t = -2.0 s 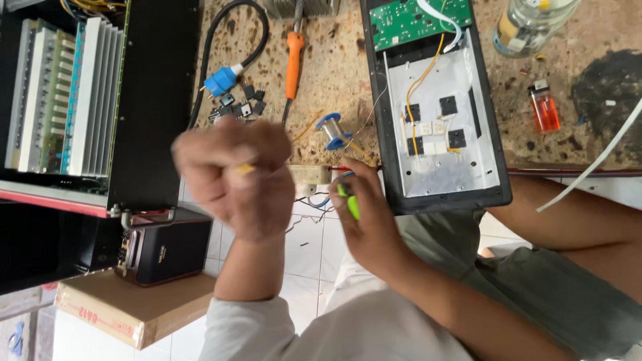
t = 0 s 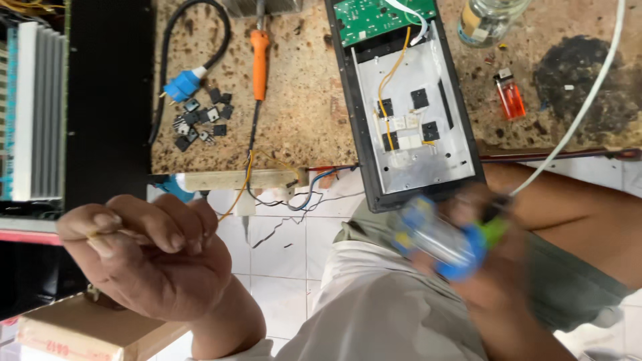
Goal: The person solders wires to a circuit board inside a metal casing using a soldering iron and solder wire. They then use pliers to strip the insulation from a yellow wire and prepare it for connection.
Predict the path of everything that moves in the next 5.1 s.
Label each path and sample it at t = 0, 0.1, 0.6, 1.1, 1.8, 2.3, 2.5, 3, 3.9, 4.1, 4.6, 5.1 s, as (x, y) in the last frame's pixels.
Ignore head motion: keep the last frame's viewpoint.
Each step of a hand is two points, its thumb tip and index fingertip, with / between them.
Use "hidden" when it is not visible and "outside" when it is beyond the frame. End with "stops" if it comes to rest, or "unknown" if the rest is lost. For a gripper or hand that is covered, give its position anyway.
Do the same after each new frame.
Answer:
blue solder wire spool: (437, 239) (484, 170) (556, 65) (536, 63) stops
green-handled cutting pliers: (492, 225) (529, 172) (615, 52) (600, 162) (450, 246) (448, 246) (450, 247) (452, 248) (453, 263) (455, 263) (459, 265) (462, 263)
long thin yellow wire: (140, 239) (167, 220) (384, 288) (382, 228) (410, 233) (410, 235) (411, 235) (411, 236) (394, 216) (399, 216) (383, 216) (380, 224)
left hand: (108, 239)/(122, 226) (159, 222)/(177, 222) (403, 293)/(409, 301) (404, 232)/(410, 237) (427, 230)/(426, 235) (428, 232)/(427, 236) (430, 231)/(428, 237) (430, 235)/(429, 237) (431, 242)/(432, 235) (432, 243)/(436, 238) (437, 237)/(434, 252) (440, 248)/(436, 262)

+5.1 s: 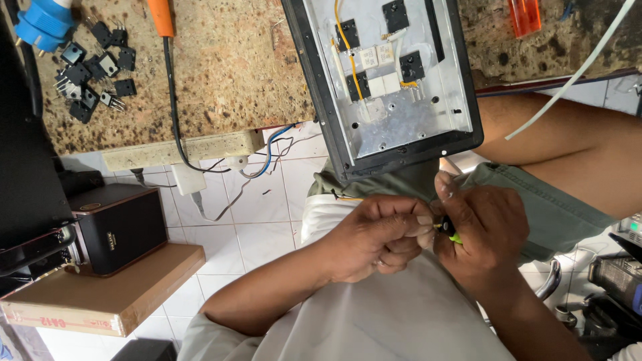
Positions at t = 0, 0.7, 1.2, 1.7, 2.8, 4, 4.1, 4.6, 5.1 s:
green-handled cutting pliers: (450, 231) (475, 229) (449, 232) (448, 233) (639, 222) (548, 232) (550, 226) (462, 259) (446, 255)
long thin yellow wire: (351, 199) (432, 222) (436, 221) (434, 220) (539, 236) (401, 188) (392, 180) (310, 194) (300, 197)
short yellow wire with black tip: hidden hidden hidden hidden (371, 200) (164, 63) (180, 56) (233, 30) (278, 46)
left hand: (426, 223)/(421, 241) (426, 222)/(402, 238) (426, 227)/(406, 242) (427, 222)/(400, 235) (444, 255)/(455, 266) (266, 152)/(287, 127) (237, 131)/(257, 97) (192, 114)/(179, 109) (204, 116)/(196, 111)
right hand: (446, 203)/(440, 180) (460, 225)/(454, 199) (430, 215)/(430, 180) (444, 221)/(434, 183) outside (516, 209)/(512, 211) (517, 211)/(511, 205) (433, 246)/(432, 236) (414, 244)/(413, 239)

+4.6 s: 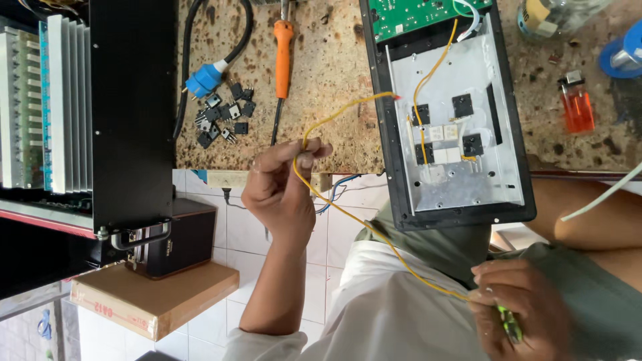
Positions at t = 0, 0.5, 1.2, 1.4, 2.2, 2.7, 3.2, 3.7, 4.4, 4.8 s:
green-handled cutting pliers: (509, 321) (492, 312) (621, 279) (630, 269) outside (540, 297) (521, 296) (518, 284) (528, 274) (625, 283)
long thin yellow wire: (376, 232) (368, 233) (354, 238) (376, 246) (443, 272) (493, 292) (506, 305) (507, 295) (511, 257) (488, 269)
short yellow wire with black tip: (346, 107) (374, 121) (510, 220) (517, 211) (548, 256) (561, 212) (556, 221) (546, 217) (544, 203) (584, 224)
left hand: (304, 157)/(297, 153) (311, 159)/(306, 156) (391, 211)/(424, 198) (406, 229)/(429, 200) (455, 253)/(463, 239) (474, 276)/(481, 271) (491, 292)/(490, 260) (528, 316)/(509, 244) (500, 262)/(517, 243) (507, 277)/(529, 263)
right hand: (479, 303)/(479, 293) (462, 296)/(460, 292) (574, 244)/(573, 254) (579, 242)/(602, 219) (591, 280)/outside (543, 265)/(581, 240) (496, 283)/(559, 242) (516, 282)/(558, 237) (521, 254)/(526, 221) (566, 263)/(583, 227)

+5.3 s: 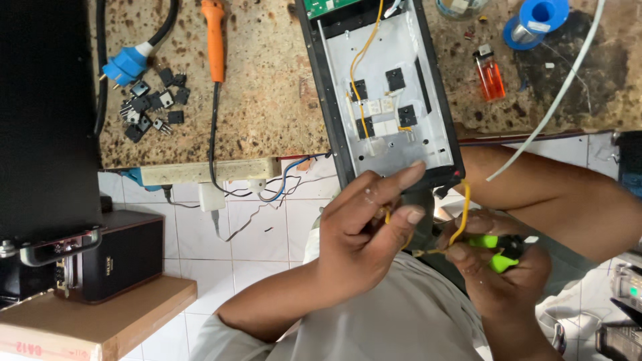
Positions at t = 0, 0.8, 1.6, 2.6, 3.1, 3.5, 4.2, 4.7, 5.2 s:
green-handled cutting pliers: (501, 250) (486, 242) (501, 212) (466, 240) (463, 240) (456, 259) (450, 262) (458, 262) (466, 254)
long thin yellow wire: (401, 239) (363, 281) (389, 206) hidden hidden hidden hidden (345, 299) (329, 291)
short yellow wire with black tip: (464, 213) (445, 225) (458, 174) (411, 242) (414, 243) (414, 251) (403, 275) (411, 247) (427, 250)
left hand: (415, 209)/(414, 167) (396, 175)/(407, 206) (454, 262)/(474, 252) (423, 222)/(440, 204) (417, 216)/(439, 202) (444, 241)/(458, 215) (426, 255)/(438, 244) (315, 213)/(331, 225) (316, 223)/(321, 231)
right hand: (455, 250)/(468, 225) (473, 256)/(450, 240) (478, 223)/(476, 202) (453, 229)/(466, 174) (453, 226)/(464, 172) (453, 239)/(437, 195) (432, 252)/(423, 218) (435, 252)/(435, 245) (445, 250)/(440, 244)

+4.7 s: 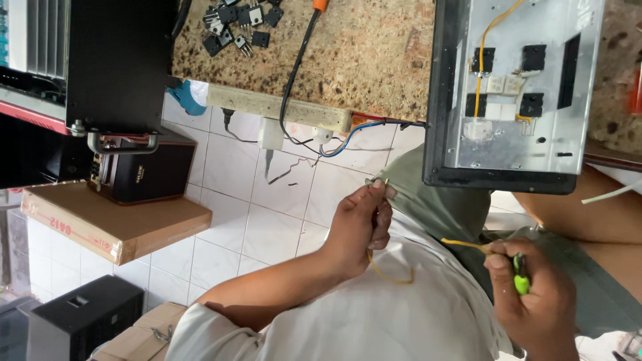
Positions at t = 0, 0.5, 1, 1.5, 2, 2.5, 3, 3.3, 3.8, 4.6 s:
green-handled cutting pliers: (521, 276) (531, 271) (573, 266) (580, 271) (599, 272) (505, 261) (495, 263) (491, 279) (542, 260) (518, 268)
long thin yellow wire: (386, 276) (370, 263) (370, 79) outside hidden hidden hidden hidden hidden hidden
short yellow wire with black tip: (469, 246) (486, 253) (547, 249) (551, 251) (584, 248) (486, 254) (478, 225) (482, 262) (524, 226) (505, 234)
left hand: (379, 182)/(391, 198) (375, 192)/(379, 202) (407, 74)/(396, 22) outside unknown
right hand: (498, 258)/(497, 251) (509, 259)/(502, 252) (552, 258)/(537, 250) (554, 260)/(546, 253) (576, 262)/(552, 257) (479, 264)/(460, 262) (470, 273)/(458, 266) (465, 273)/(469, 278) (522, 261)/(534, 219) (510, 253)/(533, 219)

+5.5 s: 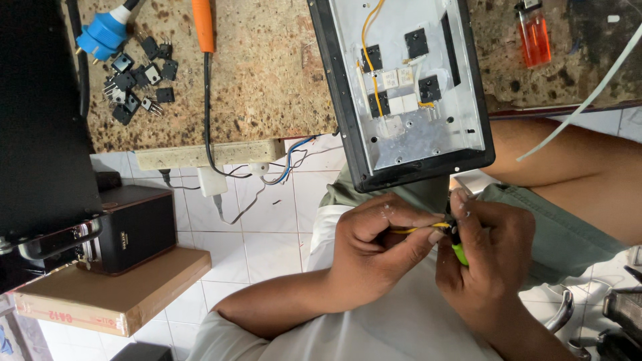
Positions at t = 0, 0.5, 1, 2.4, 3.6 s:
green-handled cutting pliers: (456, 244) (457, 243) (457, 252) (456, 253) (509, 245)
short yellow wire with black tip: (416, 230) (415, 229) (438, 228) (439, 241) (458, 248)
left hand: (435, 231)/(439, 221) (434, 230)/(439, 224) (431, 233)/(434, 225) (431, 237)/(434, 252) (448, 249)/(441, 273)
right hand: (456, 223)/(458, 191) (452, 227)/(459, 198) (437, 242)/(436, 202) (452, 244)/(451, 207) (480, 252)/(468, 230)

